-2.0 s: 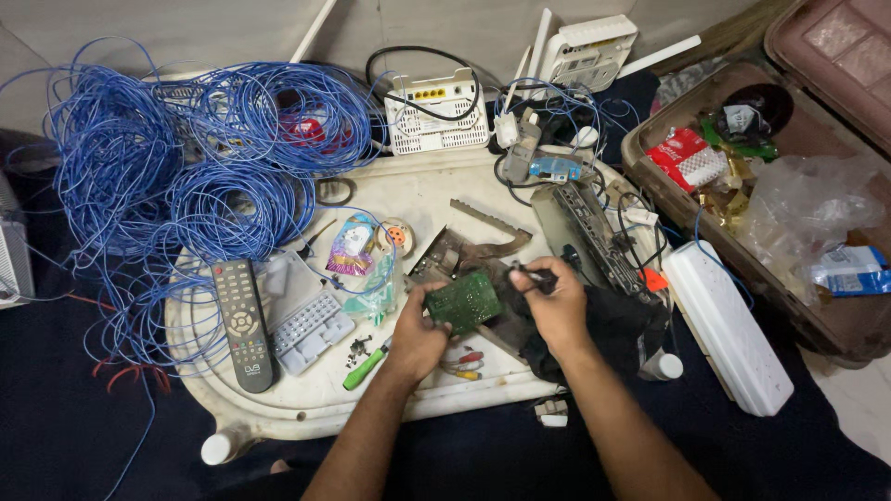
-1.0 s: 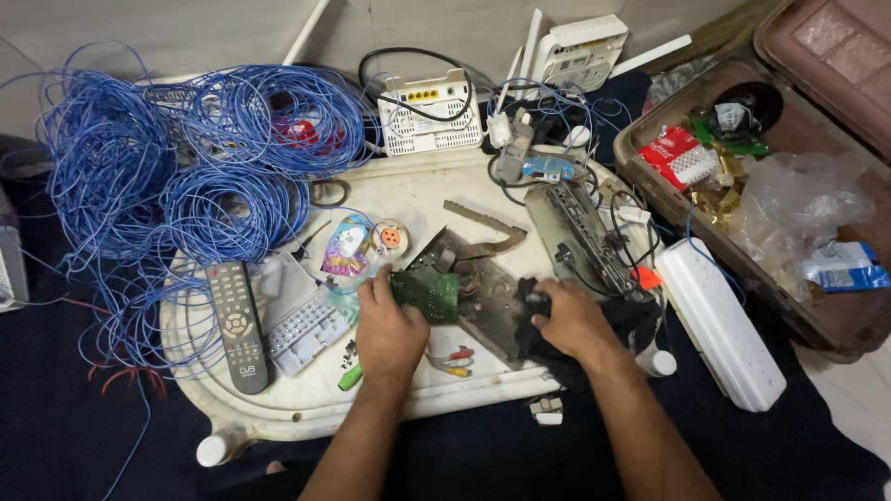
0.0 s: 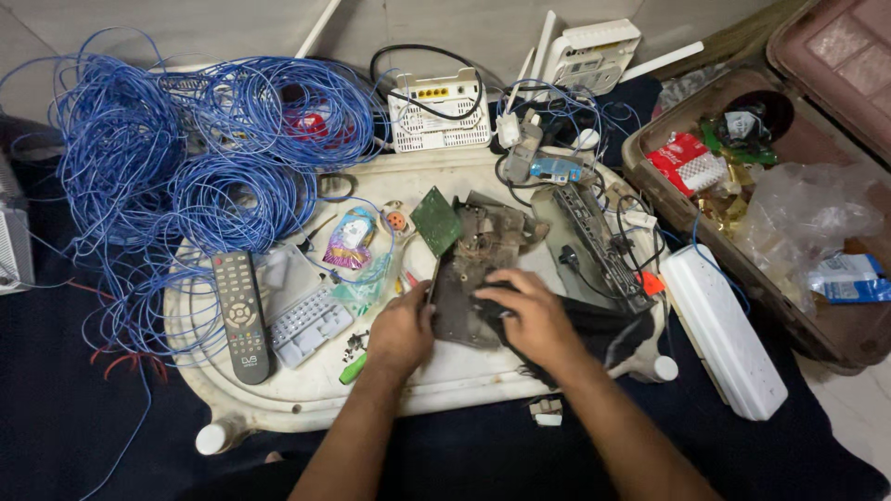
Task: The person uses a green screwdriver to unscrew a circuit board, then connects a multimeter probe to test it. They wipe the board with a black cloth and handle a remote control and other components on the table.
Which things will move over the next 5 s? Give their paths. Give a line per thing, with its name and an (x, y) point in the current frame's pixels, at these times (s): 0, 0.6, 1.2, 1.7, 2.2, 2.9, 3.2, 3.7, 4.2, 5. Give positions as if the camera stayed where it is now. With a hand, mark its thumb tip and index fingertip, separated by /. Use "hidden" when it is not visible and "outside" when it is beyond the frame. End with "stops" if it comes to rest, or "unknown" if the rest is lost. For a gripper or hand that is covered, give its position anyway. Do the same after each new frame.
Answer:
black cloth: (574, 328) (566, 328) (555, 332) (555, 328) (555, 333) (546, 325) (537, 338) (511, 306) (487, 290) (514, 309)
left hand: (430, 308)/(426, 282) (429, 312)/(427, 281) (432, 311)/(431, 282) (430, 313)/(432, 281) (430, 313)/(430, 280) (430, 312)/(433, 281) (431, 309)/(432, 280) (478, 309)/(498, 319) (457, 297)/(453, 285) (431, 317)/(432, 284)
right hand: (510, 319)/(479, 297) (499, 313)/(473, 298) (464, 324)/(447, 307) (480, 326)/(459, 319) (499, 322)/(477, 322) (463, 314)/(444, 301) (501, 311)/(489, 293) (533, 261)/(537, 229) (511, 304)/(499, 272) (503, 316)/(496, 285)

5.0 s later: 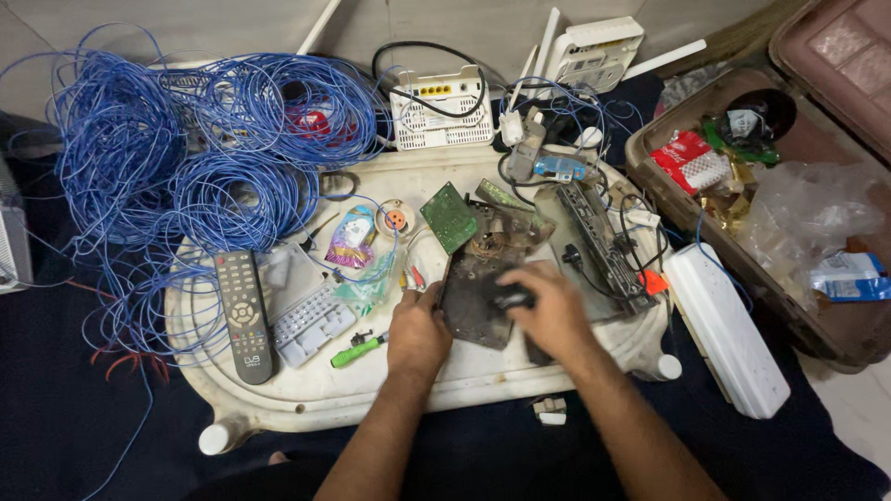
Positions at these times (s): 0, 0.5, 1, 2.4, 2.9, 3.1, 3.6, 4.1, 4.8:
black cloth: (521, 306) (501, 317) (531, 324) (542, 297) (524, 306) (524, 305) (531, 291) (478, 314) (517, 292)
rusty metal set-top box chassis: (489, 270) (485, 269) (485, 270) (475, 284) (474, 285) (473, 285) (475, 287) (478, 288) (480, 295)
left hand: (437, 314)/(438, 282) (434, 313)/(436, 281) (433, 314)/(436, 280) (484, 347)/(478, 315) (485, 350)/(471, 320) (482, 350)/(472, 317) (470, 336)/(467, 315) (419, 314)/(418, 306) (432, 322)/(430, 293)
right hand: (509, 313)/(503, 282) (503, 325)/(486, 310) (522, 315)/(512, 300) (536, 281)/(535, 258) (518, 301)/(511, 272) (524, 301)/(519, 267) (528, 285)/(530, 267) (467, 308)/(457, 292) (493, 278)/(506, 247)

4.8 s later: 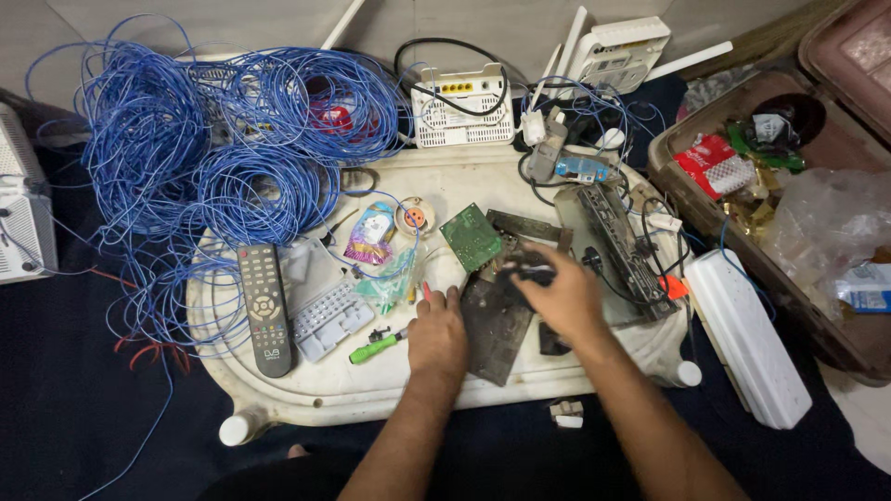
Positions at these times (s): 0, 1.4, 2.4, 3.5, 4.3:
green circuit board: (472, 238) (501, 356) stops
black cloth: (539, 295) (520, 273) (528, 279) (556, 264) (530, 278)
left hand: (451, 321)/(449, 292) (495, 321)/(462, 274) (495, 325)/(475, 277) stops
right hand: (515, 279)/(528, 249) (525, 288)/(510, 260) (524, 287)/(528, 264) (552, 273)/(548, 250) (538, 284)/(533, 261)

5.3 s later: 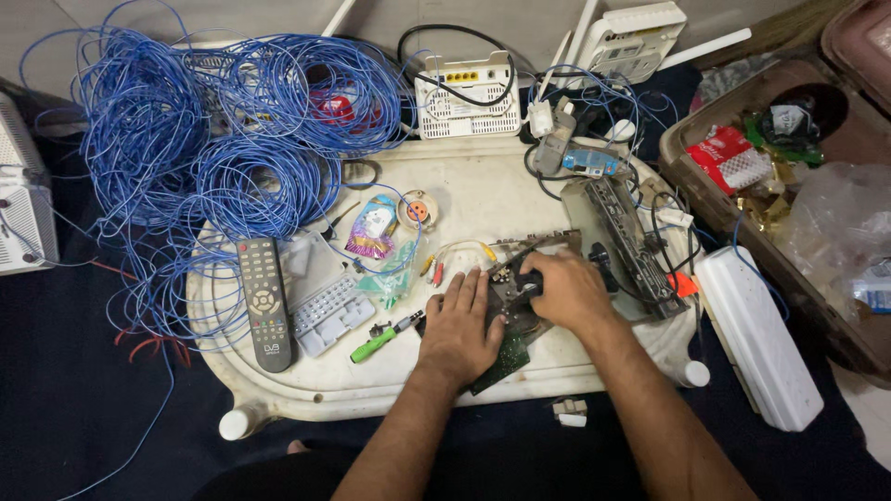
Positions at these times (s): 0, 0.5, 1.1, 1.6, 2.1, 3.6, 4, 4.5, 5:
black cloth: (530, 281) (524, 285) (545, 267) (537, 278) (531, 277) (540, 271) (536, 273) (550, 261) (549, 272)
right hand: (539, 292)/(528, 271) (533, 292)/(524, 273) (539, 281)/(535, 254) (538, 287)/(528, 264) (537, 288)/(525, 268) (540, 283)/(532, 260) (534, 283)/(532, 263) (544, 270)/(547, 249) (553, 282)/(539, 258)

